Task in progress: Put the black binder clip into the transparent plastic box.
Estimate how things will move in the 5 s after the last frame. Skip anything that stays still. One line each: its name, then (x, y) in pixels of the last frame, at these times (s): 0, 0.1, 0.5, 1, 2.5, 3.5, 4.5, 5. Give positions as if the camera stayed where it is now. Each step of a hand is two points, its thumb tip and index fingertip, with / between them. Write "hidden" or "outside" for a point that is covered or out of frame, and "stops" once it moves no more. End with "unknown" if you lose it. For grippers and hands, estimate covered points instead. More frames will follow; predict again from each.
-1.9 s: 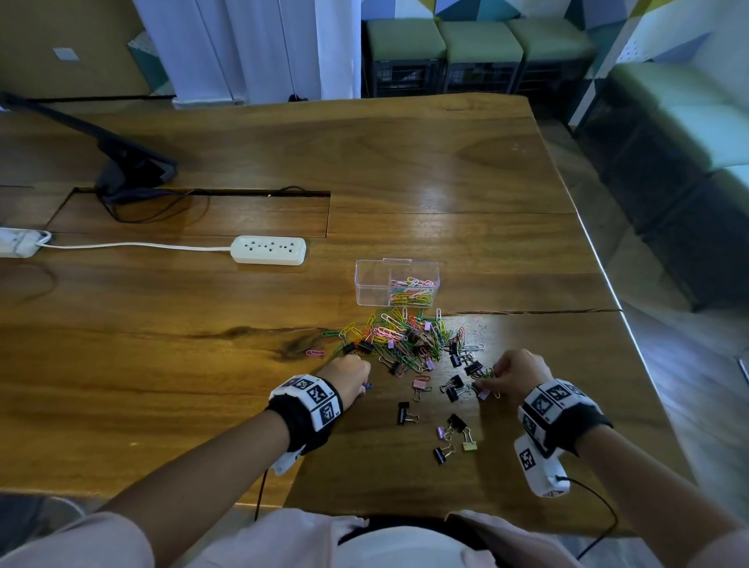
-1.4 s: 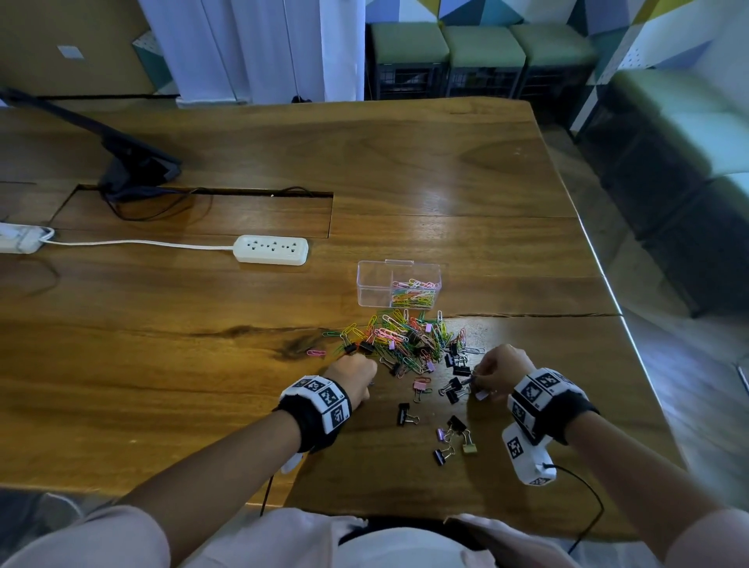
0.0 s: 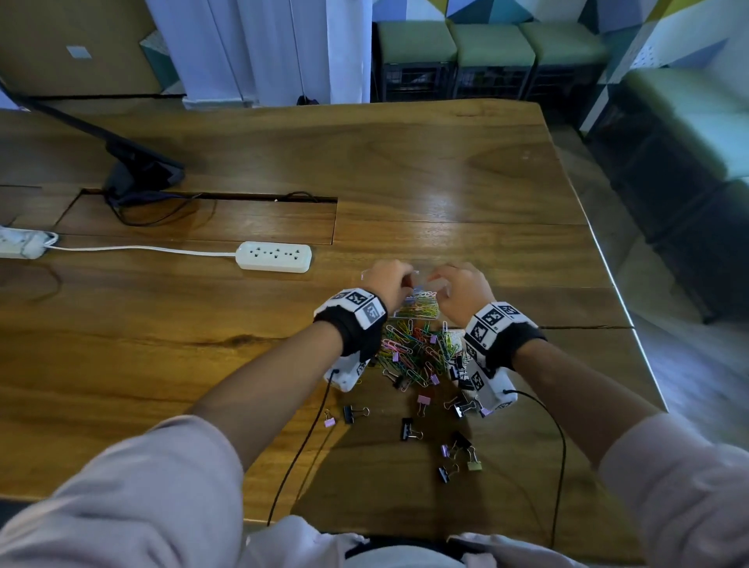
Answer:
bunch of yellow paper clips: hidden hidden hidden hidden (394, 347) (399, 311) (422, 275) hidden
left hand: (411, 288)/(411, 285) (415, 285)/(417, 284) (405, 294)/(424, 289) (391, 337)/(407, 314) (391, 351)/(387, 343) (400, 316)/(394, 306) (420, 279)/(418, 276) (400, 290)/(427, 277)
right hand: (446, 288)/(428, 280) (448, 294)/(433, 285) (445, 359)/(448, 329) (431, 343)/(448, 330) (436, 270)/(438, 264) (438, 281)/(424, 276) (449, 326)/(460, 339) (483, 345)/(482, 333)

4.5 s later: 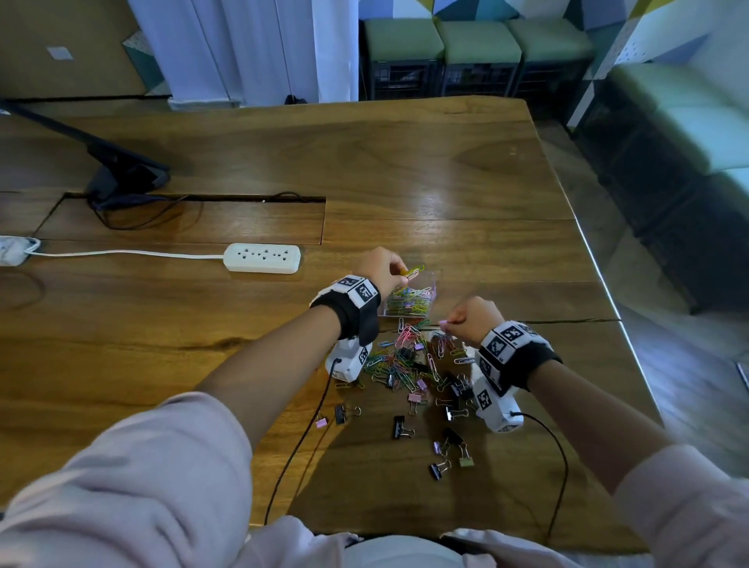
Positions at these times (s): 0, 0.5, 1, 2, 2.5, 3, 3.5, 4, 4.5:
bunch of pink and white paper clips: hidden hidden hidden (427, 338) (418, 266) (403, 284) hidden hidden hidden
left hand: (408, 277)/(407, 274) (389, 289)/(416, 275) (404, 331)/(398, 312) (378, 361)/(377, 359) (377, 357)/(380, 345) (373, 359)/(377, 352) stops
right hand: (439, 323)/(449, 335) (473, 341)/(472, 330) (421, 384)/(428, 327) (438, 346)/(437, 342) (425, 277)/(426, 268) (420, 280)/(408, 278) (433, 288)/(410, 290) (439, 305)/(422, 302) (407, 344)/(386, 332)

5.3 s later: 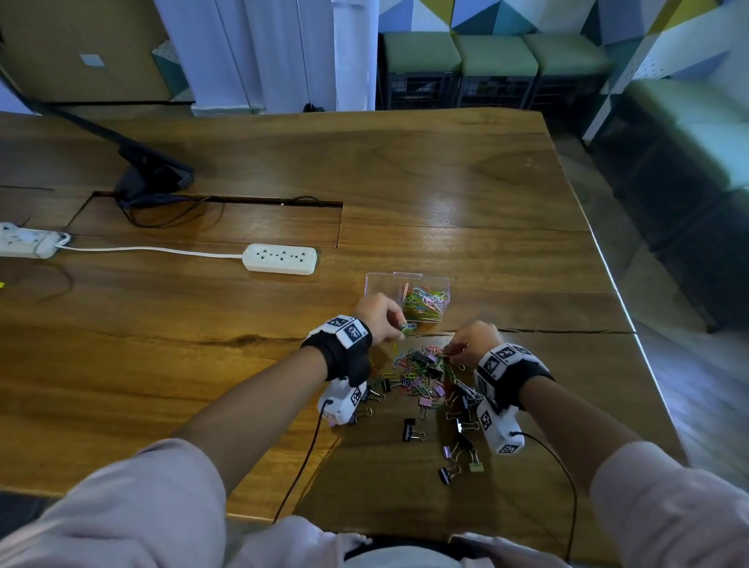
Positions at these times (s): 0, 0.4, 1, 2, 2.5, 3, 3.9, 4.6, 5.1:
green paper clips: (408, 328) (419, 275) hidden hidden hidden hidden hidden hidden hidden
red paper clips: (442, 354) (454, 360) (452, 362) (427, 296) hidden hidden hidden hidden hidden
left hand: (406, 336)/(403, 326) (419, 283)/(418, 274) (411, 299)/(425, 282) (387, 302)/(396, 302) (352, 314)/(350, 308) (370, 347)/(351, 327) (357, 340)/(354, 336) (341, 362)/(342, 354) (329, 360)/(338, 356)
right hand: (450, 358)/(446, 352) (457, 369)/(457, 359) (459, 369)/(455, 361) (434, 293)/(422, 292) (468, 320)/(456, 306) (485, 362)/(487, 343) (458, 366)/(455, 362) (455, 382)/(450, 361) (452, 392)/(451, 383)

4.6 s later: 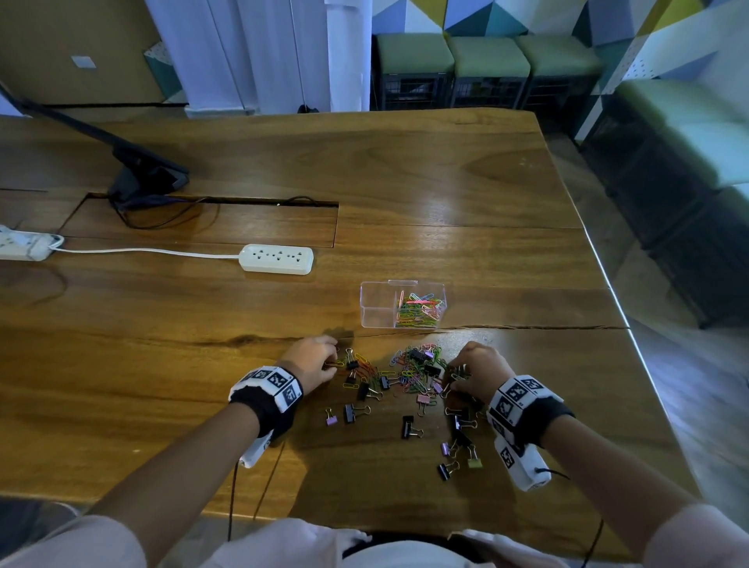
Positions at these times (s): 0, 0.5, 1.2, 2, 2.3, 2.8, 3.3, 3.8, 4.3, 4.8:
left hand: (339, 361)/(339, 353) (327, 359)/(336, 355) (334, 359)/(335, 350) (409, 292)/(413, 289) (410, 301)/(413, 300) (394, 303)/(419, 298) (362, 372)/(374, 348) (366, 377)/(376, 356) (368, 370)/(373, 356) (368, 370)/(371, 363)
right hand: (452, 379)/(447, 359) (449, 388)/(449, 380) (462, 400)/(458, 384) (458, 399)/(462, 393) (458, 404)/(458, 395) (438, 300)/(439, 294) (432, 299)/(425, 304) (416, 368)/(410, 341) (410, 369)/(386, 355) (416, 366)/(398, 363)

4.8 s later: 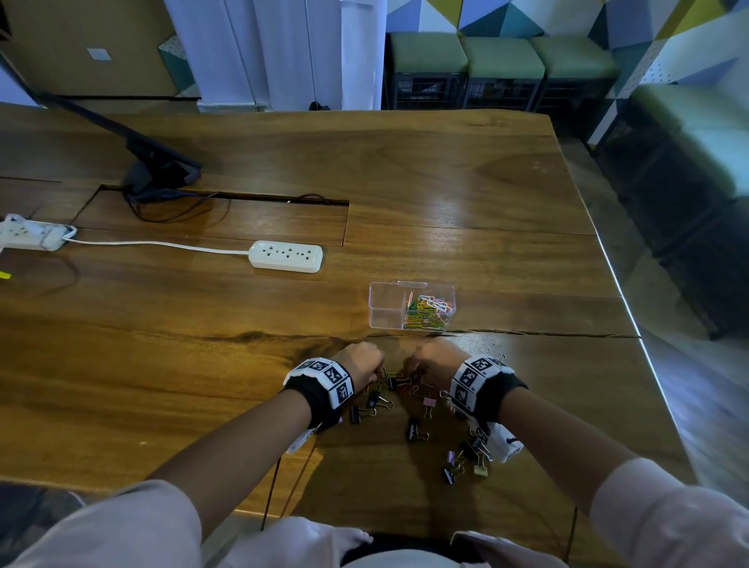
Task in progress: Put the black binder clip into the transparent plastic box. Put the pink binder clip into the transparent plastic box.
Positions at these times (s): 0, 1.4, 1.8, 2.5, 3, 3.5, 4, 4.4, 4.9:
left hand: (375, 371)/(378, 363) (373, 369)/(376, 366) (396, 340)/(396, 337) (418, 298)/(421, 300) (406, 305)/(429, 293) (401, 318)/(424, 292) (409, 383)/(410, 363) (385, 403)/(395, 365) (393, 388)/(395, 367)
right hand: (423, 368)/(405, 365) (447, 290)/(440, 295) (461, 341)/(455, 335) (452, 364)/(464, 358) (446, 356)/(442, 351) (455, 353)/(450, 342) (422, 394)/(422, 361) (425, 388)/(420, 371) (427, 390)/(423, 382)

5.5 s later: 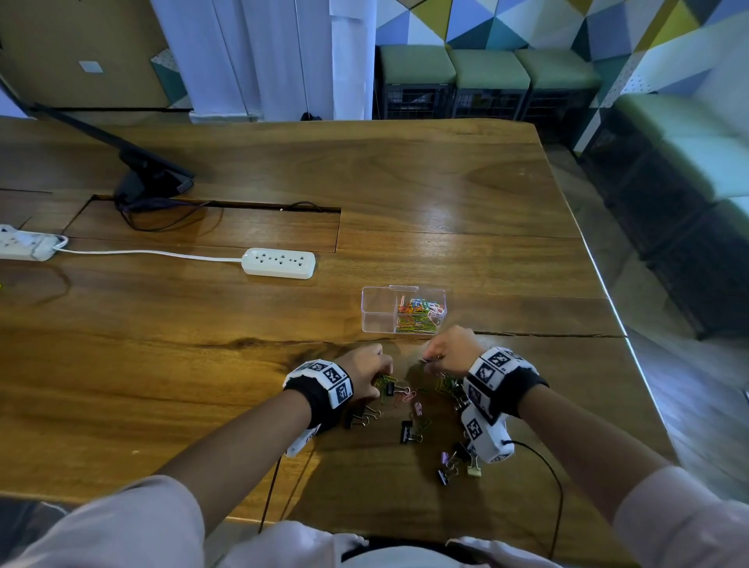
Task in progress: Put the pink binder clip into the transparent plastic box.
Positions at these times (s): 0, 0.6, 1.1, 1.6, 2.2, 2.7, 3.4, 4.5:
bunch of mixed-color paper clips: (427, 362) (429, 289) (414, 304) hidden hidden hidden hidden hidden
yellow paper clip: hidden hidden hidden hidden hidden (395, 378) (398, 379) (403, 348)
left hand: (381, 390)/(391, 369) (396, 384)/(387, 373) (392, 388)/(389, 374) (386, 383)/(388, 374) (389, 382)/(389, 370) (382, 374)/(386, 371) (377, 377)/(387, 373) (396, 343)/(400, 339)
right hand: (423, 368)/(421, 362) (428, 294)/(431, 286) (424, 299)/(416, 296) (428, 306)/(412, 311) (445, 301)/(430, 300) (442, 393)/(442, 360) (445, 389)/(440, 381) (444, 393)/(444, 383)

